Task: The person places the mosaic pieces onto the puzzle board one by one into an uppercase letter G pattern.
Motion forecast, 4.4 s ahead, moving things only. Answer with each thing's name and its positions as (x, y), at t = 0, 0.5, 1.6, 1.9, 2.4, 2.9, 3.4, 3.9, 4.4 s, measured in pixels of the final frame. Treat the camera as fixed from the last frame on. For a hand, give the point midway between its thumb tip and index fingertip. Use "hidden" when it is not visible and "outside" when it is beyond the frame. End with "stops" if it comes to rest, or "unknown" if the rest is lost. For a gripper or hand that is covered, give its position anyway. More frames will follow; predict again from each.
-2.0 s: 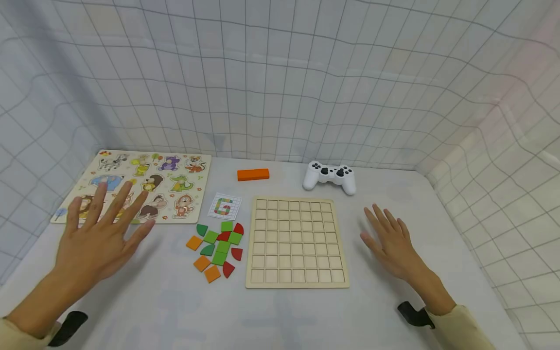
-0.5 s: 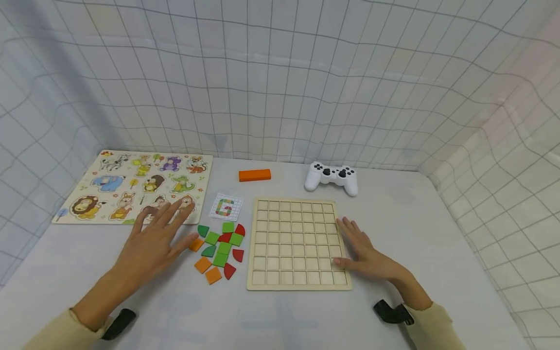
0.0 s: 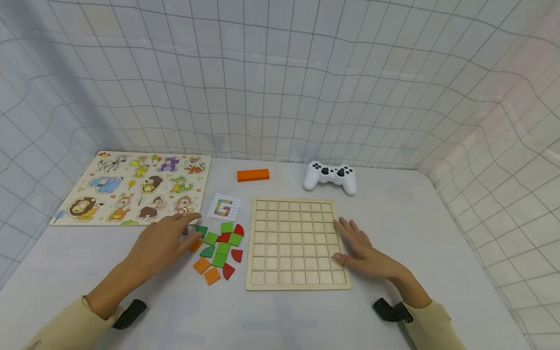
dark green quarter-circle tile: (202, 230) (201, 230) (202, 229) (207, 222) (229, 216) (258, 215) (270, 214) (273, 215) (274, 215)
left hand: (193, 226) (196, 230) (195, 229) (201, 222) (223, 218) (251, 215) (264, 214) (268, 215) (268, 216)

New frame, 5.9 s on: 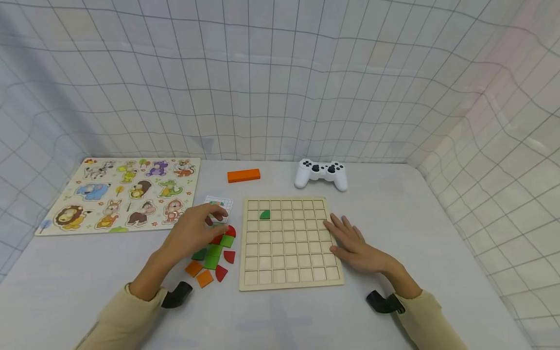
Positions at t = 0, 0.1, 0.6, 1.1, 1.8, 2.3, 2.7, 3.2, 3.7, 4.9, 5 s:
light green square tile: hidden (219, 227) (219, 227) (219, 229) (218, 230) (222, 223) (236, 214) (255, 206) (268, 205) (277, 215) (277, 215)
left hand: (219, 222) (217, 223) (212, 226) (211, 228) (210, 227) (214, 219) (229, 209) (247, 201) (259, 199) (267, 211) (267, 211)

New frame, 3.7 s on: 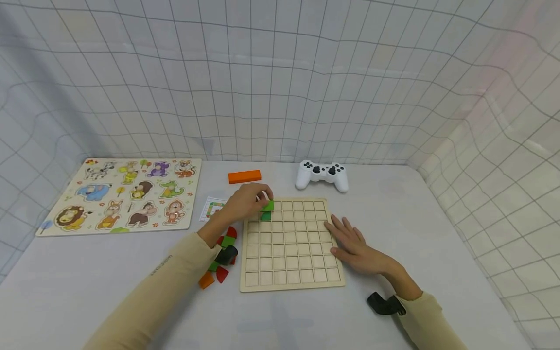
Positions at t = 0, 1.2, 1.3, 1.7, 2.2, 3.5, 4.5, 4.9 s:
light green square tile: (269, 206) (278, 216) stops
left hand: (260, 200) (268, 212) (268, 212) (268, 214) (247, 216) (178, 248) stops

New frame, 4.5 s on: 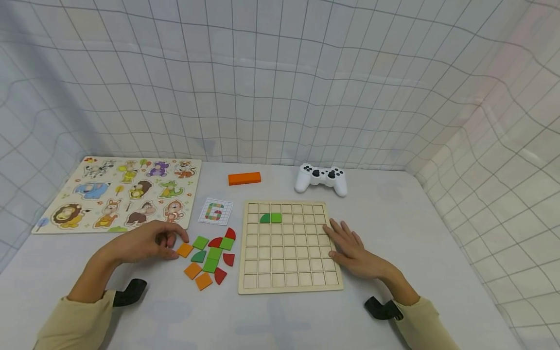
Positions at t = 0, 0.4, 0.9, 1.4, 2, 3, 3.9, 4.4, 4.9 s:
orange square tile: (185, 250) (185, 250) (186, 248) (189, 237) (236, 219) (276, 211) (286, 218) stops
left hand: (176, 249) (176, 249) (176, 249) (180, 239) (224, 222) (265, 214) (275, 218) stops

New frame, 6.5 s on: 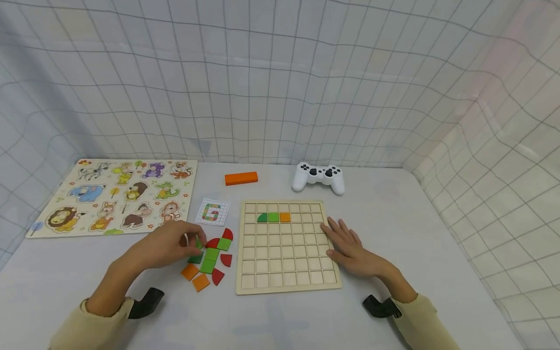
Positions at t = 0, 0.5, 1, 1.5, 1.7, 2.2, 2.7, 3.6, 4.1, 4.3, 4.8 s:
dark green quarter-circle tile: (196, 259) (196, 259) (199, 257) (198, 257) (197, 256) (200, 244) (219, 228) (278, 212) (297, 214) (297, 218) (297, 219)
left hand: (197, 251) (191, 257) (193, 259) (193, 259) (193, 260) (193, 245) (212, 229) (269, 209) (289, 210) (289, 213) (289, 217)

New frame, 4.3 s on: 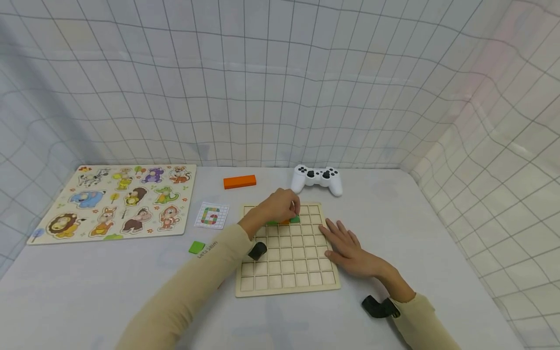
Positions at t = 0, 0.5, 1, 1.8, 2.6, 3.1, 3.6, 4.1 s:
left hand: (287, 215) (288, 219) (287, 220) (262, 225) (193, 250) (186, 248) stops

